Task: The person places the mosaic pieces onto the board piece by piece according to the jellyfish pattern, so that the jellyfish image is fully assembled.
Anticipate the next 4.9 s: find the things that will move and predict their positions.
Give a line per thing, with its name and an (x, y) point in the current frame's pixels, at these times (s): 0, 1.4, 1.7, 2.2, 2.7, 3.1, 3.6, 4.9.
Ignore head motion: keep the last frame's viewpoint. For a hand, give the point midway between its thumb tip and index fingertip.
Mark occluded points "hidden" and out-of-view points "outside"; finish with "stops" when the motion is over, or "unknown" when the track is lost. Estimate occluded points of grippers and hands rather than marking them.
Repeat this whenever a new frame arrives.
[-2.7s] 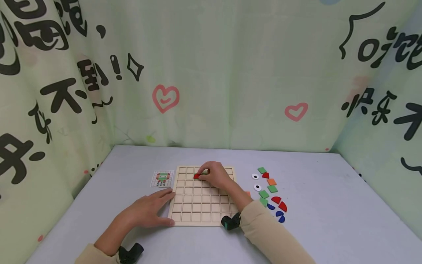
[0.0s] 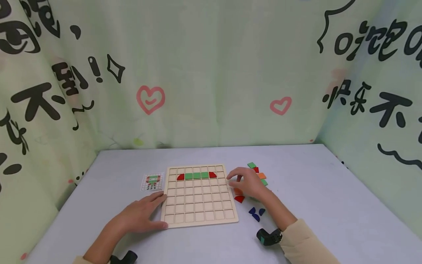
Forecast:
orange square piece: (238, 191) (232, 187) (226, 185) (221, 183) (216, 182) stops
right hand: (234, 181) (239, 186) (234, 185) (228, 183) (223, 181) (221, 180) (221, 180) (239, 180)

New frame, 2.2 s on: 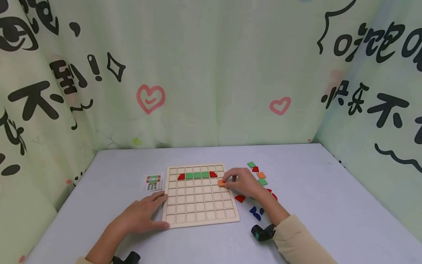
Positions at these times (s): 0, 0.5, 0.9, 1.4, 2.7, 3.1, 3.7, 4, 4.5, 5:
round white eye piece: (248, 182) (248, 182) (248, 182) (248, 182) (248, 182) (248, 182) (248, 180) (247, 181) (240, 181) (231, 181)
right hand: (228, 182) (224, 181) (222, 180) (221, 180) (239, 179) (252, 181) (252, 181) (250, 181) (243, 180) (234, 181)

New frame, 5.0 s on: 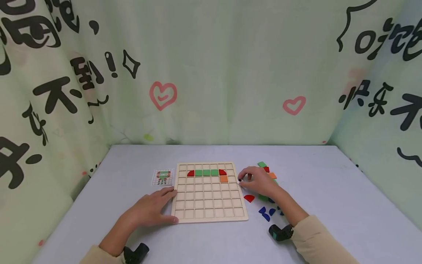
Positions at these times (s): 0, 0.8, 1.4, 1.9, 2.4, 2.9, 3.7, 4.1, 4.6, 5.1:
round white eye piece: (240, 180) (227, 179) (219, 179) (215, 179) stops
round white eye piece: (255, 171) (255, 171) (255, 171) (255, 171) (255, 171) (256, 171) (256, 172) (256, 172) (249, 175) (241, 180)
right hand: (244, 181) (232, 179) (224, 179) (220, 179) (227, 178) (241, 175) (259, 172) (259, 172) (253, 175) (245, 180)

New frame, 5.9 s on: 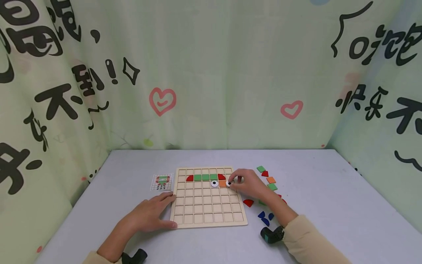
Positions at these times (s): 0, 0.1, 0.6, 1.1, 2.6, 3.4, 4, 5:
round white eye piece: (229, 183) (227, 183) (221, 183) (216, 182) (200, 181) (198, 184) stops
right hand: (234, 183) (232, 183) (226, 183) (222, 181) (205, 180) (204, 184) (213, 184) (249, 187)

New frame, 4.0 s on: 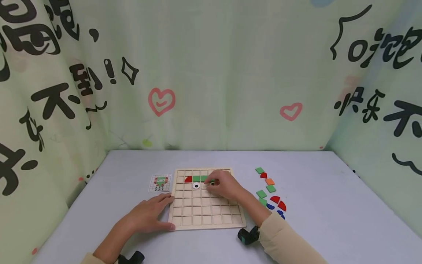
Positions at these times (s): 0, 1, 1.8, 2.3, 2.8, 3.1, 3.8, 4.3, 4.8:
orange square piece: (270, 181) (270, 181) (270, 181) (270, 181) (270, 181) (270, 181) (268, 182) (264, 183) (242, 180)
right hand: (212, 185) (248, 189) (267, 200) (274, 201) (275, 190) (277, 186) (274, 181) (269, 182) (248, 180)

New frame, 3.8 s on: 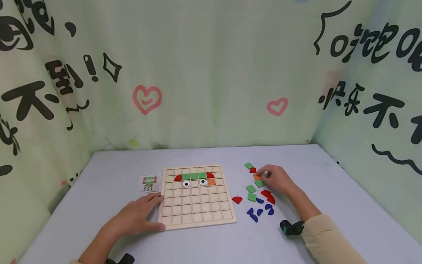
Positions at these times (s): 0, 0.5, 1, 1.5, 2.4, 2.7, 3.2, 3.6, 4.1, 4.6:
orange square piece: (257, 177) (253, 178) (232, 176) (218, 178) (185, 183) (178, 184) stops
right hand: (263, 176) (258, 176) (238, 176) (224, 177) (192, 182) (186, 183) (185, 183) (185, 183) (194, 181) (218, 180)

